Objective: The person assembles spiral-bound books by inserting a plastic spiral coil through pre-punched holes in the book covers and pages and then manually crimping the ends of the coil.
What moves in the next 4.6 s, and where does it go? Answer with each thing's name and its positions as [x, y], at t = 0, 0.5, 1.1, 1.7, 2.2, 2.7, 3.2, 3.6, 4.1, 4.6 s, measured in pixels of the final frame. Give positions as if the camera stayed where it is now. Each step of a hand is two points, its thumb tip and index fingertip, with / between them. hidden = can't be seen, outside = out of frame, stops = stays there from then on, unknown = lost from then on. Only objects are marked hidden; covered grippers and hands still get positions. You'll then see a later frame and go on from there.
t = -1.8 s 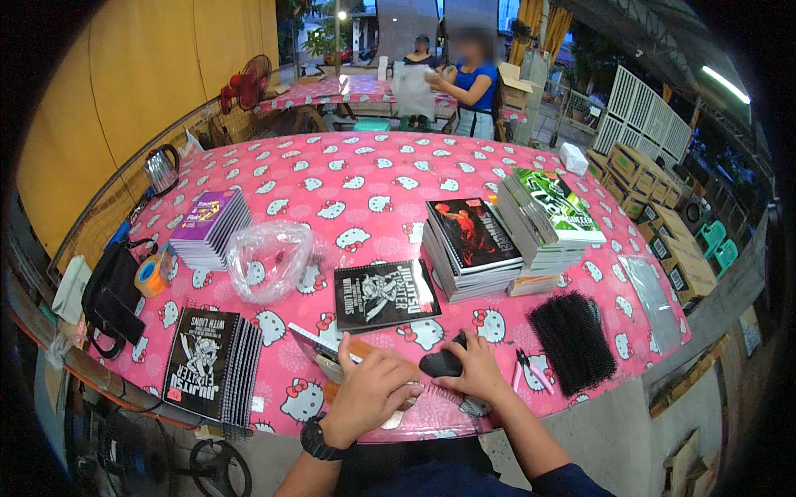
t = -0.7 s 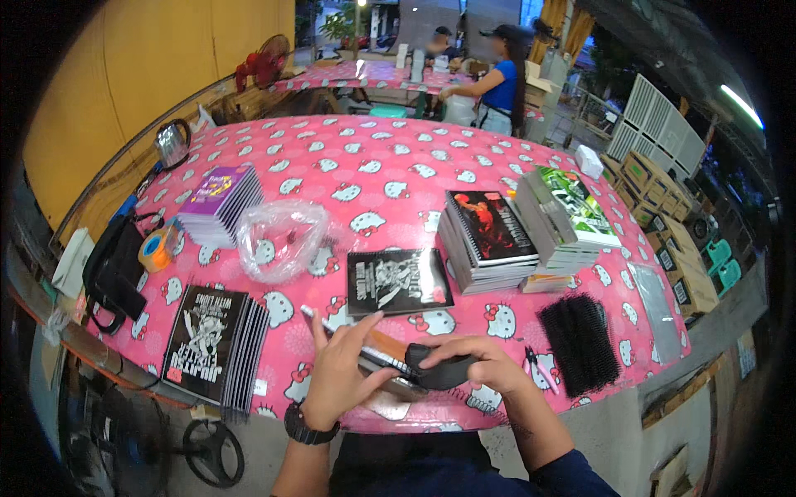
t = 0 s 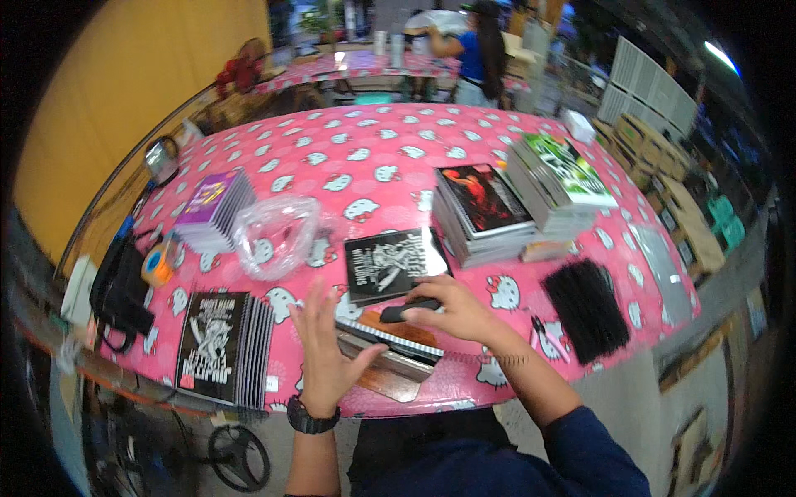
black Jiujitsu Fighter notebook: [371, 335] [383, 341] [384, 339] [441, 360] [451, 379] [170, 387] [200, 352] stops
black Jiujitsu Fighter notebook: [396, 263] [396, 263] [396, 263] [396, 263] [396, 263] [396, 263] [396, 263] [383, 265] [337, 369] [396, 339]
black rubber pad: [410, 309] [405, 301] [362, 296] [455, 324] stops
black spiral coil: [445, 354] [429, 347] [405, 337] [455, 354] [459, 357] [190, 355] [177, 347] [177, 345] hidden hidden
left hand: [374, 346]/[323, 289] [335, 325]/[310, 297] [332, 319]/[321, 292] [407, 343]/[406, 325] [449, 366]/[445, 357] [85, 339]/[101, 327] [168, 393]/[176, 397] [172, 386]/[167, 379] [272, 349]/[297, 336] [333, 324]/[331, 299]
right hand: [404, 325]/[403, 308] [396, 314]/[387, 304] [368, 296]/[354, 294] [461, 346]/[465, 318] [449, 381]/[456, 364] [531, 306]/[526, 286] [468, 319]/[467, 309] [405, 296]/[401, 280] [389, 407]/[366, 393] [451, 386]/[454, 378]

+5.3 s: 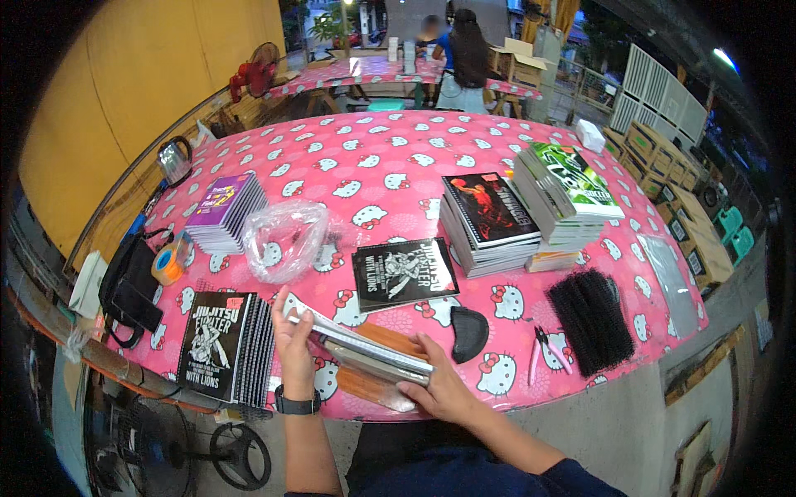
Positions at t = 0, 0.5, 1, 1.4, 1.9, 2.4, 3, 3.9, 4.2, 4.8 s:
black Jiujitsu Fighter notebook: [358, 344] [372, 351] [369, 349] [359, 347] [361, 343] [364, 345] [362, 339] [365, 347] [361, 350] [374, 348]
black rubber pad: [468, 334] [468, 334] [468, 334] [468, 334] [468, 334] [468, 334] [464, 335] [448, 338] [437, 357] [413, 327]
black spiral coil: hidden hidden [573, 314] [461, 365] [465, 363] [451, 372] [467, 369] [464, 381] [458, 381] [446, 372]
left hand: [310, 313]/[298, 289] [302, 311]/[313, 311] [343, 333]/[300, 292] [441, 372]/[425, 351] [425, 372]/[428, 356] [428, 370]/[429, 356] [436, 370]/[433, 356] [401, 370]/[392, 333] [390, 365]/[375, 324] [383, 360]/[361, 307]
right hand: [404, 392]/[421, 337] [565, 327]/[570, 315] [571, 317]/[575, 292] [466, 370]/[452, 353] [468, 368]/[456, 356] [456, 374]/[446, 353] [465, 361]/[459, 322] [451, 354]/[437, 338] [435, 357]/[426, 342] [416, 343]/[408, 324]

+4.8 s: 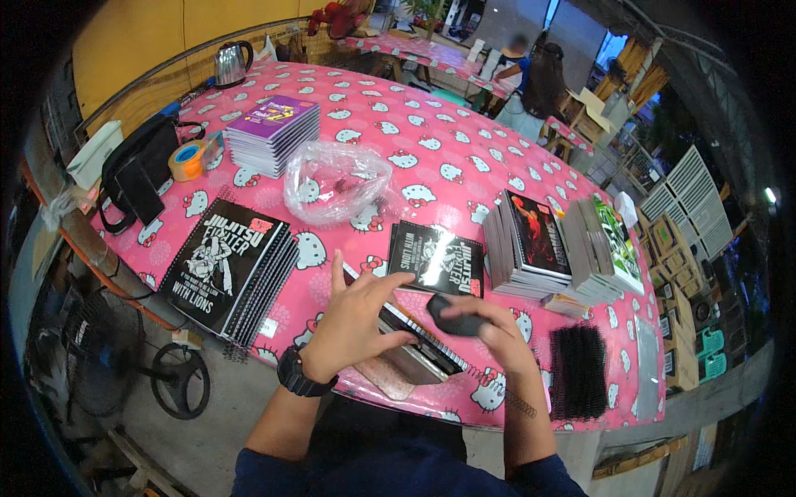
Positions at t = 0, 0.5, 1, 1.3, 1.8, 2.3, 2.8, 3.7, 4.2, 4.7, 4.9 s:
black Jiujitsu Fighter notebook: [404, 323] [411, 331] [426, 337] [431, 339] [430, 341] [432, 343] [514, 392] [349, 306] [217, 254] [233, 258] [233, 258]
black rubber pad: [455, 316] [447, 317] [444, 307] [442, 297] [428, 301] [484, 321] [499, 338] stops
black spiral coil: [470, 369] [457, 353] [463, 351] [456, 348] [456, 345] [433, 336] [500, 380] [351, 278] [246, 266] hidden hidden
left hand: [411, 338]/[411, 277] [390, 316]/[352, 268] [378, 306]/[364, 271] [378, 304]/[358, 272] [383, 305]/[368, 274] [372, 304]/[369, 281] [466, 372]/[472, 358] [248, 187]/[265, 196] [288, 238]/[284, 219] [382, 232]/[369, 225] [402, 257]/[379, 250]
right hand: [455, 332]/[446, 311] [463, 334]/[440, 308] [447, 323]/[435, 306] [446, 306]/[436, 293] [456, 299]/[426, 292] [469, 337]/[490, 315] [477, 388]/[494, 365] [563, 359]/[572, 331] [511, 371]/[519, 353] [495, 374]/[501, 356] [499, 392]/[504, 374]

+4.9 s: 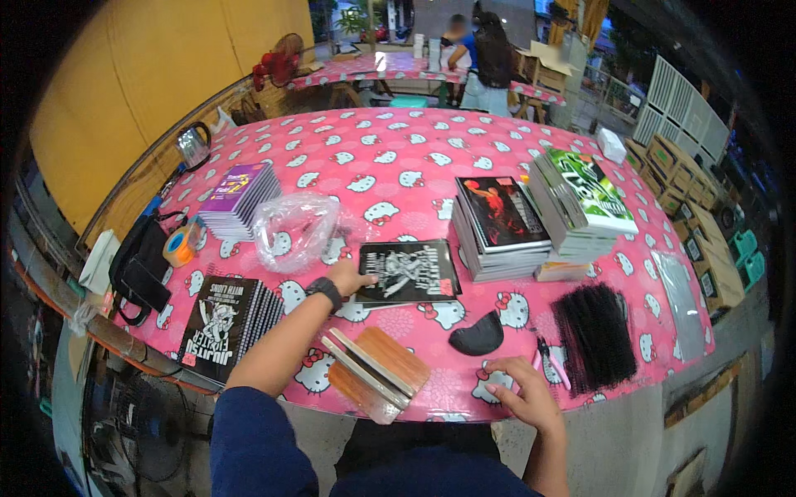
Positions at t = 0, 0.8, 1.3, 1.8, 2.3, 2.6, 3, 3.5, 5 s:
black Jiujitsu Fighter notebook: [407, 271] [390, 356] [356, 368] [369, 351] [358, 347] [360, 349] [358, 346] stops
black rubber pad: [478, 335] [478, 335] [478, 335] [478, 335] [478, 335] [478, 335] [478, 335] [478, 335] [435, 342]
black spiral coil: hidden hidden hidden [534, 326] [508, 333] [467, 397] [491, 397] [459, 371] [444, 372]
left hand: [376, 279]/[355, 279] [328, 335]/[333, 299] [301, 346]/[310, 312] [299, 305]/[306, 291] [434, 374]/[430, 354] [431, 372]/[433, 349] [420, 379]/[430, 348] [416, 373]/[419, 367] [401, 376]/[391, 340]
right hand: [489, 389]/[491, 369] [432, 416]/[434, 400] [387, 412]/[409, 364] [540, 332]/[544, 317] [492, 346]/[494, 333] [454, 398]/[456, 372] [454, 401]/[453, 387] [449, 378]/[444, 362] [445, 364]/[434, 342]

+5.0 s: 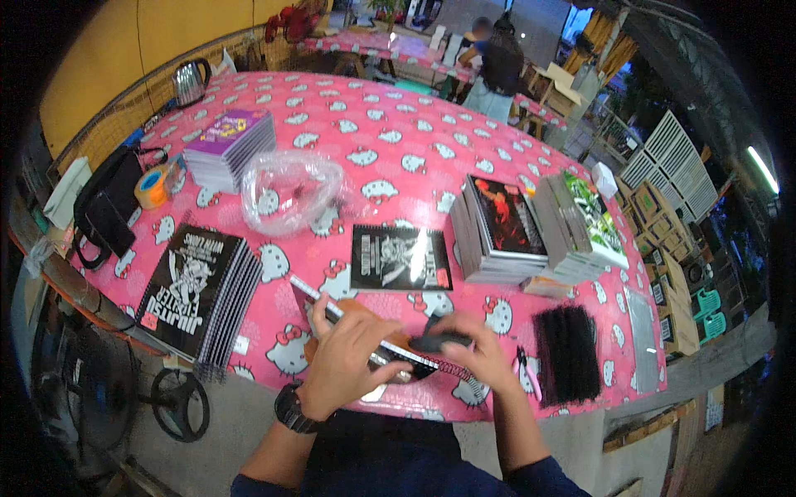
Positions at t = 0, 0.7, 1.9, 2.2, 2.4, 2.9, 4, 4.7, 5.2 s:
black Jiujitsu Fighter notebook: [361, 332] [362, 334] [367, 334] [365, 336] [370, 337] [371, 337] [427, 390] [190, 289] [182, 288]
black rubber pad: [440, 337] [425, 330] [411, 308] [371, 309] [370, 306] [368, 293] [455, 331] stops
black spiral coil: [445, 368] [425, 364] [423, 354] [405, 349] [406, 348] [392, 330] [433, 363] [162, 272] [159, 269]
left hand: [400, 367]/[399, 328] [396, 364]/[384, 309] [334, 309]/[305, 267] [328, 302]/[307, 264] [327, 302]/[311, 269] [322, 301]/[315, 272] [435, 368]/[428, 351] [140, 313]/[135, 306] [128, 307]/[144, 288]
right hand: [452, 360]/[435, 336] [444, 356]/[428, 329] [407, 317]/[396, 304] [396, 311]/[386, 298] [391, 295]/[375, 288] [372, 304]/[373, 287] [428, 382]/[447, 356] [241, 282]/[247, 258] [245, 228]/[240, 230]

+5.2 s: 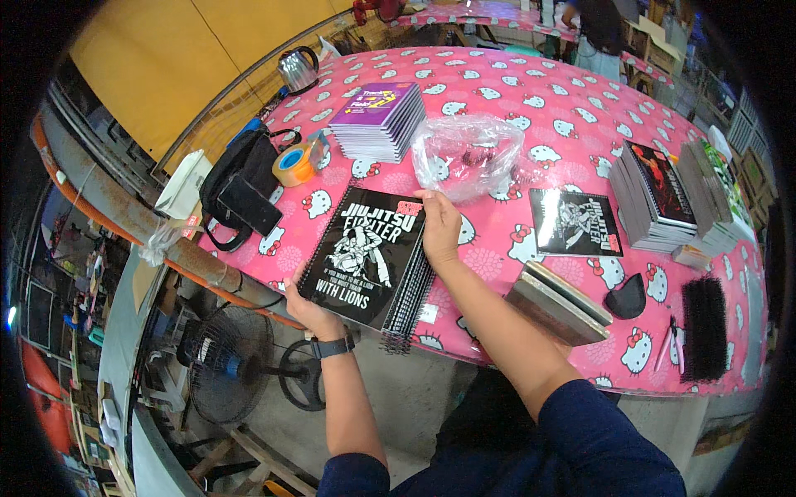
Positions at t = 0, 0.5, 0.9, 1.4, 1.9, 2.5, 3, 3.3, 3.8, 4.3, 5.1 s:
left hand: [284, 282]/[304, 261] [287, 280]/[304, 266] [281, 280]/[297, 263] [281, 291]/[293, 279] [278, 302]/[286, 295] [279, 298]/[295, 279] [276, 294]/[290, 290] [284, 289]/[302, 280] [288, 291]/[305, 278] [286, 292]/[303, 279] [285, 293]/[300, 284]
right hand: [426, 192]/[417, 195] [416, 197]/[414, 200] [426, 203]/[433, 193] [587, 423]/[567, 407] [520, 412]/[517, 407] [514, 379]/[515, 376] [518, 376]/[519, 373] [523, 374]/[523, 371] stops

